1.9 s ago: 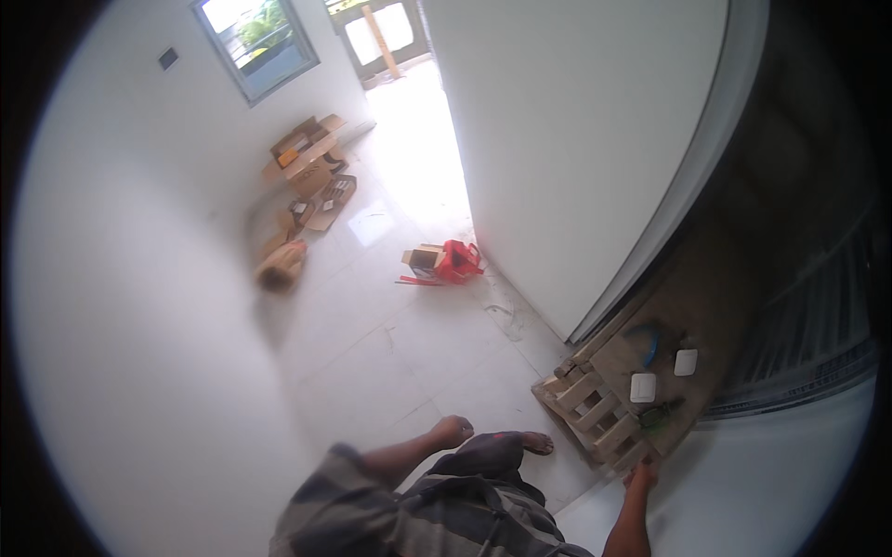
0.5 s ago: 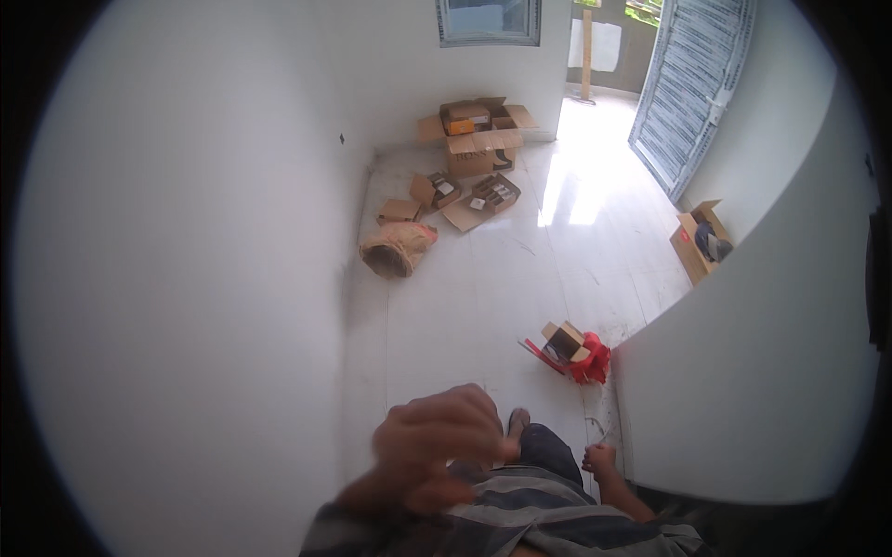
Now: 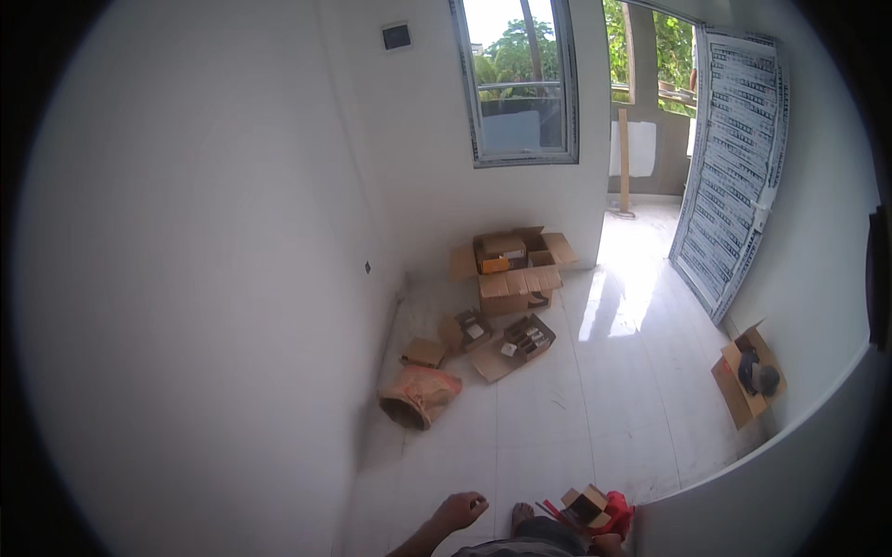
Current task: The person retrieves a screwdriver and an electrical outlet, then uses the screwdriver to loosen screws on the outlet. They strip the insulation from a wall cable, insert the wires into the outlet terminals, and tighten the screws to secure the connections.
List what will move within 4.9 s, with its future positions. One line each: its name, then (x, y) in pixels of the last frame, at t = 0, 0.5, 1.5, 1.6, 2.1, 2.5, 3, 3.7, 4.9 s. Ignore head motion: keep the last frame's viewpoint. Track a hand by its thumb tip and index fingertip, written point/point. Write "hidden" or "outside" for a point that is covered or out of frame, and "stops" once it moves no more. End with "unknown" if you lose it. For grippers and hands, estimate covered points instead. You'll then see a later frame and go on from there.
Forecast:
white square electrical outlet: (509, 350) (509, 350) (509, 350) (509, 350) (511, 349) (511, 314) (517, 282) (531, 189) (519, 290)
clear plastic wrapper: hidden hidden (513, 355) (513, 355) (512, 358) (511, 326) (519, 299) (542, 220) (515, 300)
left hand: (487, 505)/(483, 502) (486, 448)/(480, 448) (480, 386)/(464, 377) (479, 379)/(465, 367) (481, 375)/(467, 366) (480, 388)/(468, 379) (511, 341)/(513, 336) (544, 217)/(551, 219) (495, 216)/(495, 232)
right hand: (595, 533)/(593, 534) (563, 405)/(566, 407) (514, 359)/(520, 365) (517, 365)/(525, 371) (515, 362)/(516, 365) (518, 333)/(518, 335) (528, 311)/(529, 317) (553, 221)/(559, 225) (481, 238)/(492, 226)

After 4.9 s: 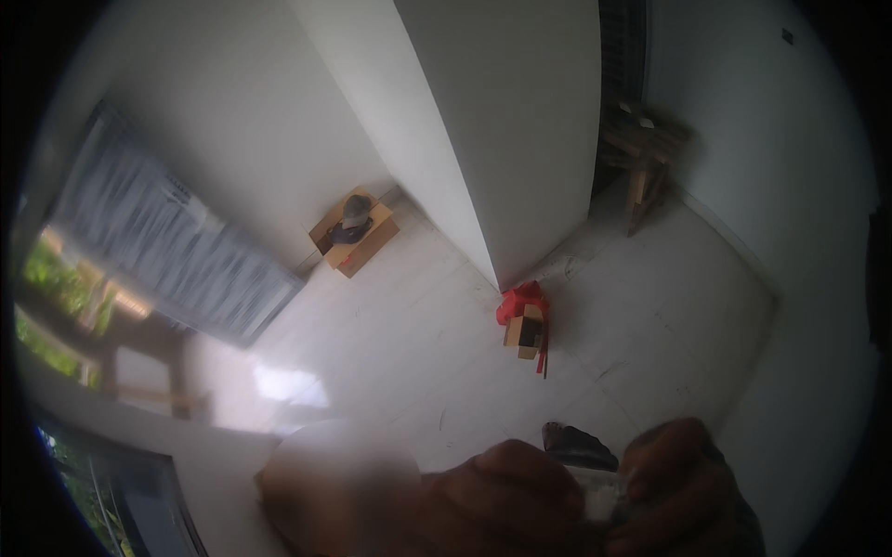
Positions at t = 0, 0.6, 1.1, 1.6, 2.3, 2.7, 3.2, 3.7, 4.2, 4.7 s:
white square electrical outlet: (596, 494) (614, 341) (585, 249) (634, 184) (676, 191) (699, 196) (699, 179) (697, 153) (706, 145) (695, 131)
clear plastic wrapper: (598, 492) (563, 372) (559, 285) (611, 237) (643, 241) (653, 254) (656, 245) (661, 231) (630, 249) (600, 265)
left hand: outside (597, 285)/(595, 312) (575, 223)/(575, 230) (628, 164)/(628, 179) (666, 178)/(668, 194) (695, 178)/(693, 187) (692, 164)/(688, 172) (683, 140)/(680, 145) (630, 176)/(614, 173) (678, 124)/(693, 133)
right hand: outside (628, 337)/(627, 325) (642, 292)/(639, 286) (642, 201)/(650, 185) (682, 198)/(687, 208) (702, 201)/(702, 208) (707, 177)/(704, 189) (706, 153)/(702, 160) (713, 147)/(711, 152) (701, 125)/(701, 132)

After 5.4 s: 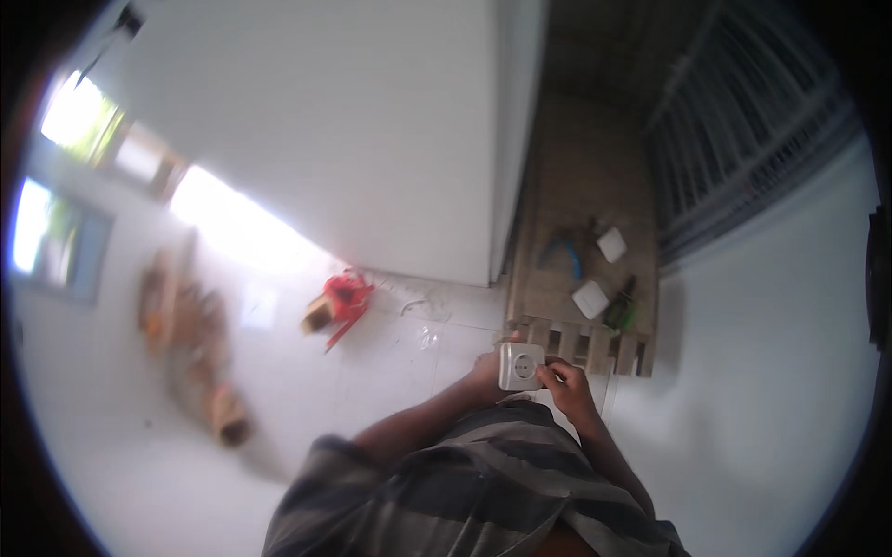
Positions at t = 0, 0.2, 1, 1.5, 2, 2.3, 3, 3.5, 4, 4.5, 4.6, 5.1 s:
white square electrical outlet: (521, 366) (495, 360) (404, 424) (348, 402) (339, 393) (331, 388) (327, 383) (332, 386) (297, 352) (207, 298) (204, 293) (212, 284)
green and black screwdriver: hidden hidden hidden hidden hidden hidden hidden (354, 285) (292, 299) (243, 335) (229, 340) (237, 359)
left hand: (527, 386)/(532, 361) (506, 384)/(506, 350) (406, 425)/(402, 419) (336, 392)/(346, 397) (333, 387)/(339, 390) (327, 386)/(331, 387) (321, 382)/(329, 388) (327, 383)/(334, 387) (291, 348)/(296, 345) (215, 289)/(210, 283) (215, 284)/(206, 277) (228, 284)/(219, 267)
right hand: (537, 371)/(536, 377) (522, 365)/(527, 372) (504, 385)/(515, 384) (418, 344)/(425, 348) (353, 312)/(359, 311) (359, 302)/(362, 302) (367, 306)/(373, 299) (352, 285)/(354, 285) (285, 258)/(289, 271) (235, 328)/(242, 329) (219, 360)/(232, 340) (234, 385)/(244, 351)

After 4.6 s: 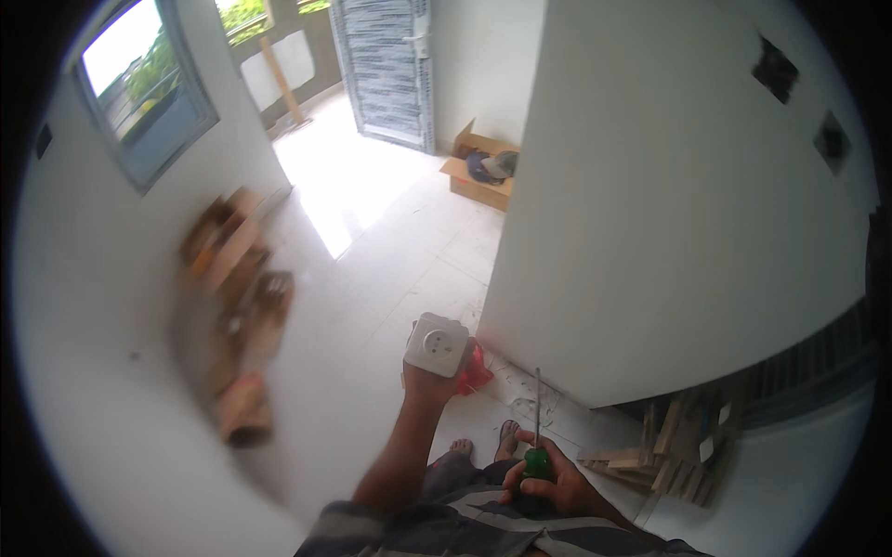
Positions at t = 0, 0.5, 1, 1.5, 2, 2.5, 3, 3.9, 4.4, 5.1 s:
white square electrical outlet: (438, 344) (578, 385) (678, 461) (692, 488) (690, 469) (689, 493) (674, 493) (686, 504) (685, 504) (662, 492)
green and black screwdriver: (538, 450) (609, 487) (661, 533) (656, 543) (682, 531) (745, 540) (744, 530) (756, 533) (751, 531) (745, 515)
left hand: (473, 345)/(454, 325) (609, 397)/(601, 370) (691, 437)/(698, 439) (708, 477)/(705, 468) (704, 456)/(704, 452) (692, 512)/(695, 493) (679, 516)/(682, 493) (703, 501)/(695, 492) (702, 502)/(693, 492) (677, 482)/(686, 480)
right hand: (523, 474)/(517, 443) (594, 515)/(619, 479) (650, 554)/(665, 527) outside/(649, 542) (686, 544)/(688, 537) (741, 544)/(760, 532) (746, 533)/(768, 516) (761, 532)/(779, 516) (759, 528)/(777, 508) (748, 507)/(770, 489)

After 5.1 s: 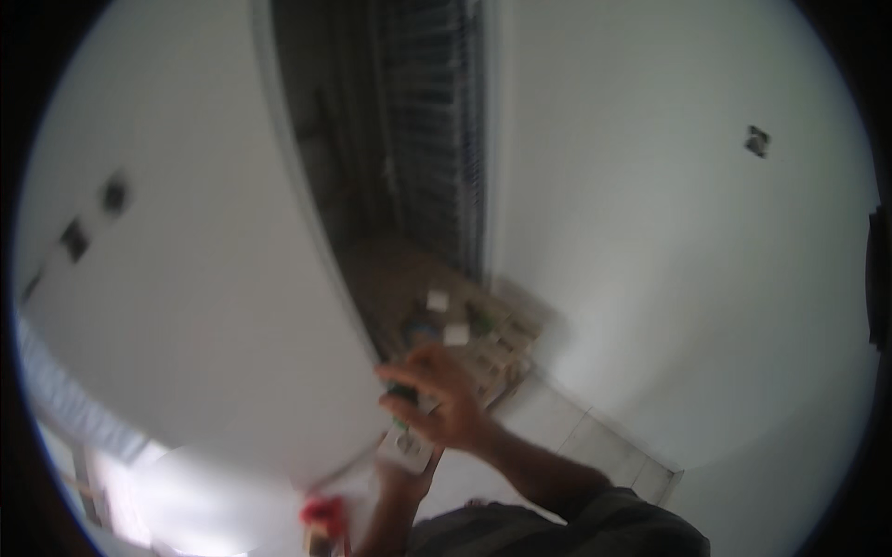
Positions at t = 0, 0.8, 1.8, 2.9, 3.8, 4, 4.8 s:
white square electrical outlet: (407, 447) (427, 438) (437, 435) (435, 430) (437, 429) (424, 432) (421, 435)
green and black screwdriver: (403, 411) (428, 407) (427, 414) (427, 409) (431, 411) stops
left hand: (402, 429)/(416, 413) (429, 429)/(437, 415) (414, 422)/(436, 415) (411, 418)/(435, 410) (410, 414)/(435, 405) (400, 419)/(424, 409) (433, 425)/(427, 418)
right hand: (398, 401)/(389, 366) (441, 394)/(421, 369) (446, 392)/(428, 368) (444, 389)/(430, 362) (446, 393)/(431, 363) (446, 396)/(431, 364) (453, 405)/(435, 374)

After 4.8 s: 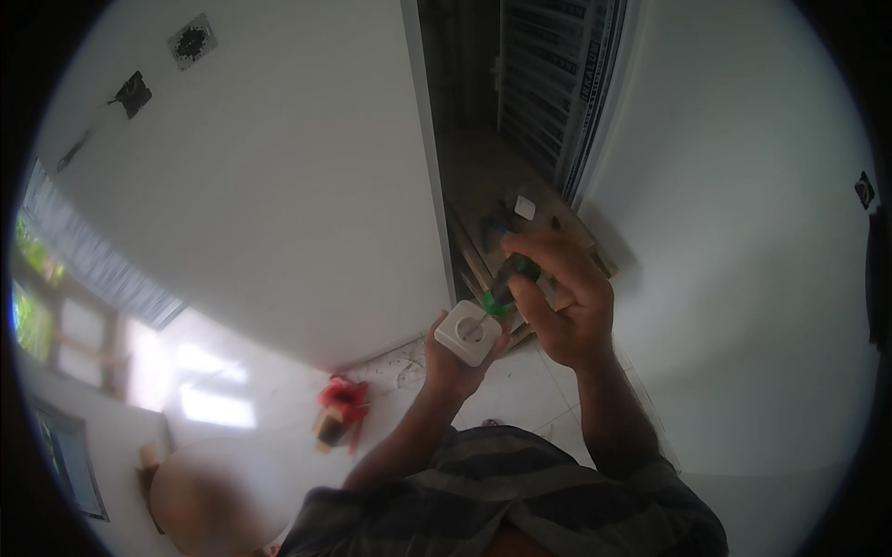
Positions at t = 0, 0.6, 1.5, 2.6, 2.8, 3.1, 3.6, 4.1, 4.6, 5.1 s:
white square electrical outlet: (468, 331) (469, 331) (469, 337) (474, 333) (471, 333) (472, 334) (470, 337) (473, 336) (478, 332) (490, 333)
green and black screwdriver: (499, 295) (497, 298) (497, 286) (488, 294) (498, 293) (495, 288) (496, 283) (508, 284) (502, 350) (501, 351)
left hand: (486, 321)/(479, 314) (486, 319)/(480, 313) (444, 310)/(480, 307) (448, 306)/(485, 305) (445, 309)/(483, 306) (445, 308)/(481, 305) (444, 309)/(481, 308) (445, 308)/(487, 308) (459, 304)/(501, 309) (485, 325)/(508, 324)
right hand: (524, 290)/(512, 246) (522, 286)/(507, 239) (516, 278)/(504, 236) (505, 277)/(493, 239) (512, 276)/(503, 239) (517, 275)/(506, 233) (517, 270)/(508, 231) (536, 275)/(522, 228) (465, 360)/(499, 301) (470, 358)/(507, 316)

